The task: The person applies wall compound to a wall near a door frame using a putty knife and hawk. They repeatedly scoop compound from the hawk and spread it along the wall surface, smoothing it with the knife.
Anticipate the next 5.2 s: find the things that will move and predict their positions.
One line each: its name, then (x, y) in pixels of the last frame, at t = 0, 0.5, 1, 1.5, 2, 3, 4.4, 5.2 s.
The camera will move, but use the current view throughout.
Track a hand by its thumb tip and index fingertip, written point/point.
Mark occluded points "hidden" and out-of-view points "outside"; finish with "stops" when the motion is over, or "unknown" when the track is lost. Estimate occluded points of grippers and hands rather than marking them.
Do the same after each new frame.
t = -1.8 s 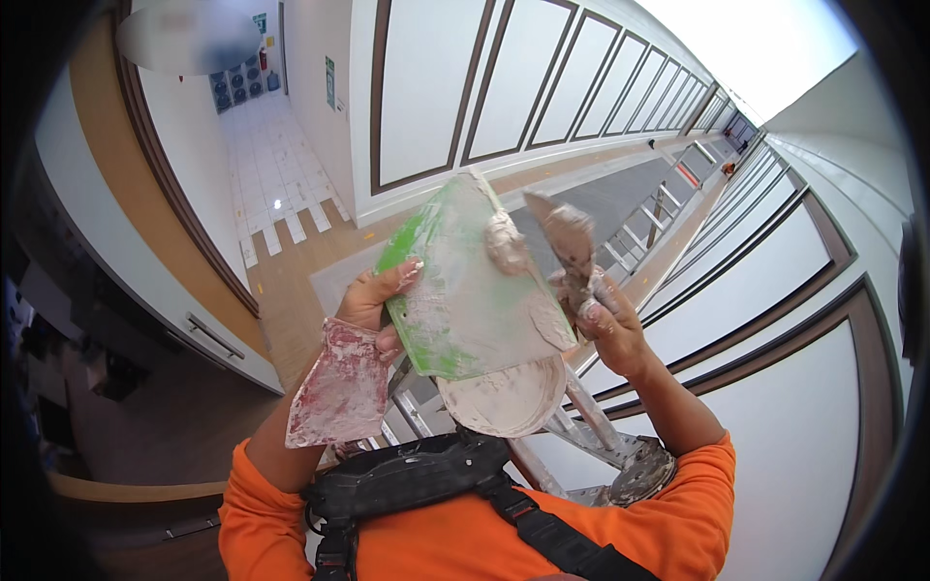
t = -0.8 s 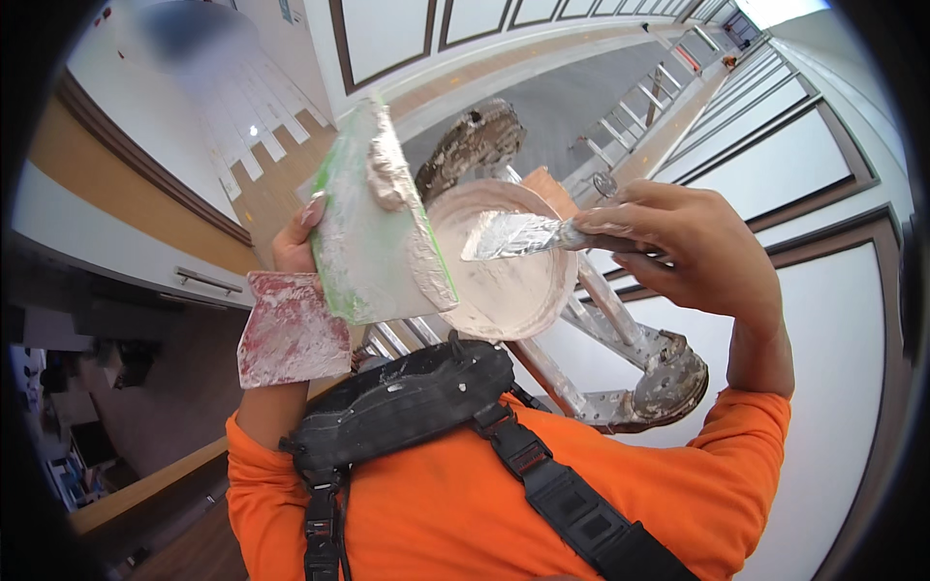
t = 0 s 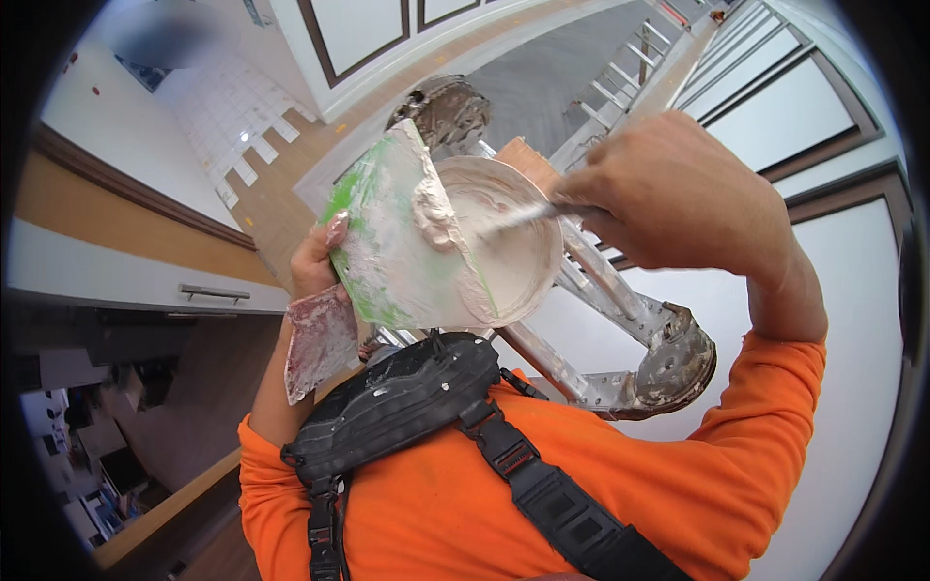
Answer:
green plastic spreader: (403, 244) (392, 234) (394, 218) (407, 217) (402, 196) (412, 177) (275, 179) (393, 211)
red plastic spreader: (321, 341) (328, 332) (332, 325) (334, 331) (337, 322) (343, 317) (243, 347) (350, 328)
metal putty knife with gray handle: (545, 212) (518, 181) (513, 198) (520, 218) (484, 278) (564, 284) (537, 171) (507, 241)
left hand: (330, 209)/(360, 196) (327, 204)/(363, 190) (322, 201)/(355, 182) (325, 196)/(364, 178) (320, 174)/(370, 152) (313, 174)/(359, 175) (195, 206)/(241, 157) (305, 197)/(355, 162)
right hand: (611, 207)/(582, 194) (575, 194)/(566, 179) (585, 209)/(561, 192) (588, 247)/(556, 221) (536, 319)/(498, 295) (651, 338)/(609, 338) (627, 186)/(592, 152) (491, 264)/(501, 212)

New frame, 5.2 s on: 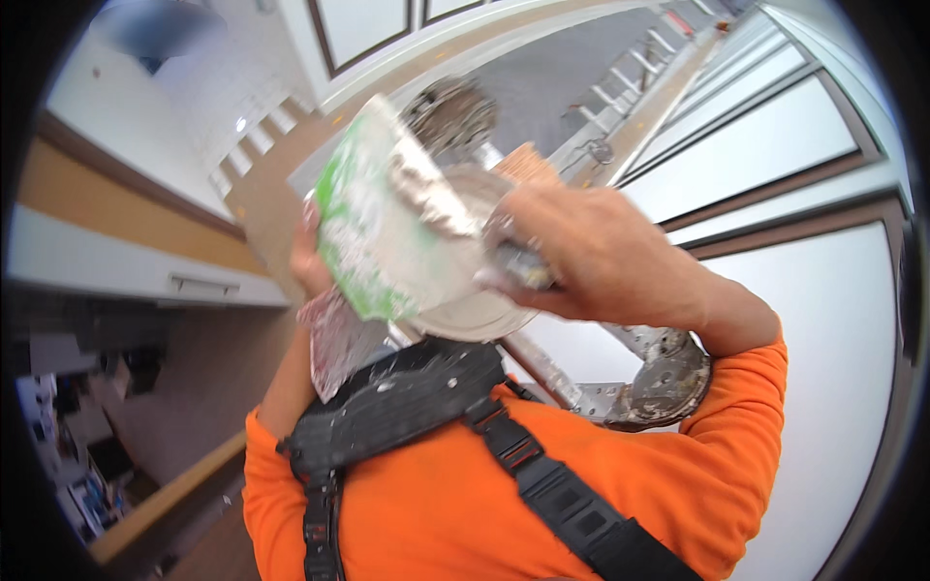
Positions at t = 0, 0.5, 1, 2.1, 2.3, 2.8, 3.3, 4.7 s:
green plastic spreader: (389, 222) (379, 223) (404, 203) (398, 201) (398, 195) (391, 201) (389, 214) (328, 190)
red plastic spreader: (343, 340) (338, 337) (345, 330) (346, 329) (346, 327) (340, 331) (341, 334) (281, 342)
metal putty knife with gray handle: (509, 261) (507, 294) (558, 273) (511, 272) (494, 294) (535, 281) (537, 279) (648, 126)
left hand: (301, 205)/(351, 170) (292, 205)/(339, 171) (294, 199)/(337, 165) (299, 194)/(341, 165) (298, 191)/(338, 163) (288, 198)/(337, 156) (294, 195)/(339, 162) (229, 189)/(278, 149)
right hand: (492, 284)/(504, 233) (534, 313)/(547, 274) (566, 258)/(575, 238) (505, 333)/(487, 295) (521, 351)/(497, 326) (545, 323)/(536, 286) (527, 310)/(518, 271) (740, 151)/(698, 100)

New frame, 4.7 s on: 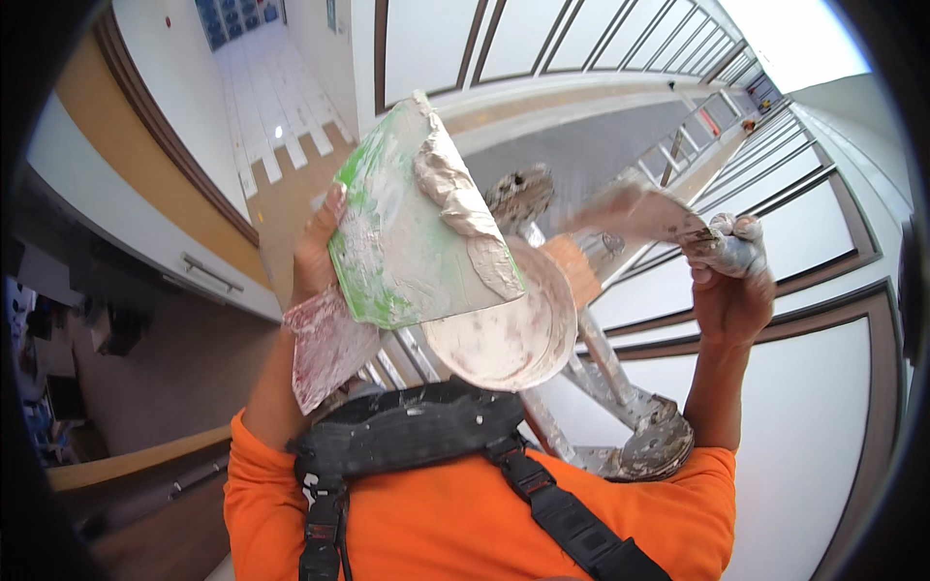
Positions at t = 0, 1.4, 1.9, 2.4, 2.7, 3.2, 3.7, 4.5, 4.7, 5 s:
green plastic spreader: (413, 225) (347, 276) (394, 275) (340, 205) (386, 186) (269, 138) (242, 173) (172, 139) (188, 139) (213, 203)
red plastic spreader: (330, 346) (291, 362) (333, 351) (285, 326) (328, 311) (299, 206) (249, 280) (254, 228) (284, 232) (597, 283)
metal putty knife with gray handle: (680, 232) (582, 299) (559, 269) (543, 287) (530, 298) (536, 318) stops
round tub of wall compound: (503, 317) (503, 317) (503, 317) (503, 317) (503, 317) (503, 317) (540, 292) (521, 302) stops
left hand: (325, 191)/(375, 172) (287, 226)/(327, 229) (350, 207)/(391, 230) (289, 177)/(329, 170) (311, 166)/(349, 155) (218, 176)/(240, 151) (199, 204)/(231, 213) (123, 186)/(156, 161) (141, 181)/(167, 153) (156, 226)/(179, 201)
right hand: (748, 263)/(725, 221) (593, 314)/(608, 281) (591, 293)/(580, 253) (553, 316)/(550, 280) (568, 345)/(541, 303) (602, 315)/(581, 279) (594, 252)/(587, 258) (184, 221)/(222, 186) (242, 196)/(276, 166) (606, 221)/(607, 229)

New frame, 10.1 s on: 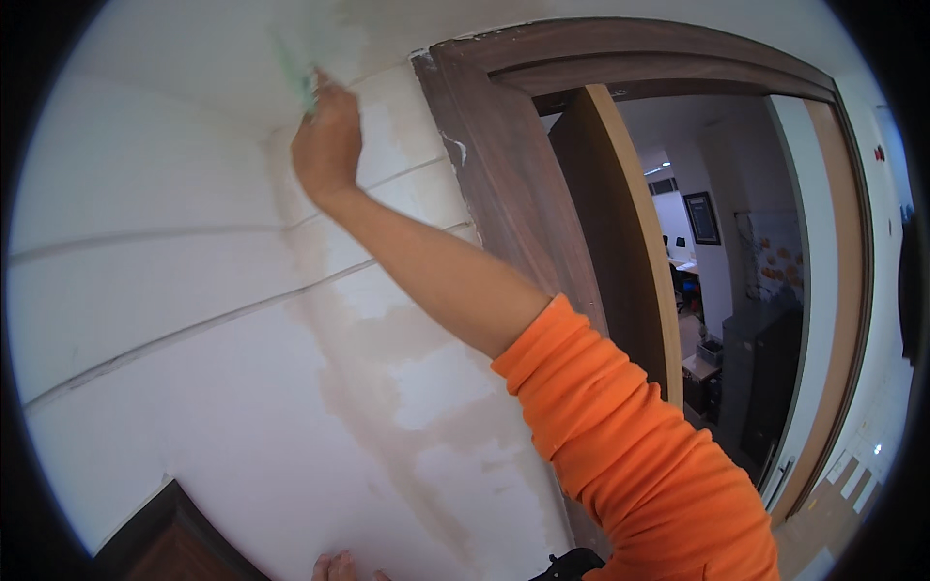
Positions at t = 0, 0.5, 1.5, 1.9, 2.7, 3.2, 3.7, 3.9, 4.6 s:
green plastic spreader: (302, 70) (374, 26) (475, 42) (329, 77) (456, 14) outside outside outside outside
left hand: (372, 573)/(346, 559) (370, 573)/(344, 560) (374, 573)/(346, 559) (370, 576)/(342, 562) (377, 570)/(348, 556) (374, 573)/(345, 559) (376, 574)/(346, 560) (378, 571)/(349, 556) (379, 576)/(365, 569)
right hand: (323, 106)/(335, 62) (370, 65)/(391, 25) (422, 68)/(448, 35) (368, 101)/(381, 68) (441, 50)/(463, 24) (446, 20)/outside (388, 19)/outside (350, 26)/outside (366, 30)/outside

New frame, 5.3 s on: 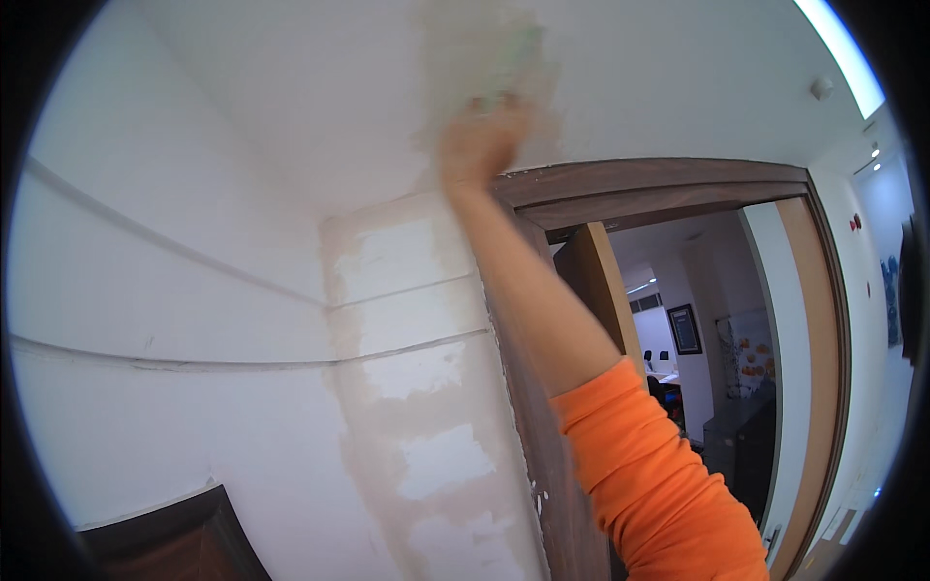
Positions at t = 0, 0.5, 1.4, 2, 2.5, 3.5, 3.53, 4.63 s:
green plastic spreader: (510, 65) (413, 25) outside (388, 5) outside outside outside outside
right hand: (475, 107)/(506, 90) (403, 89)/(419, 41) (397, 18)/outside (397, 51)/(434, 6) (436, 16)/outside (538, 18)/(561, 10) (559, 14)/(578, 14) (394, 4)/outside

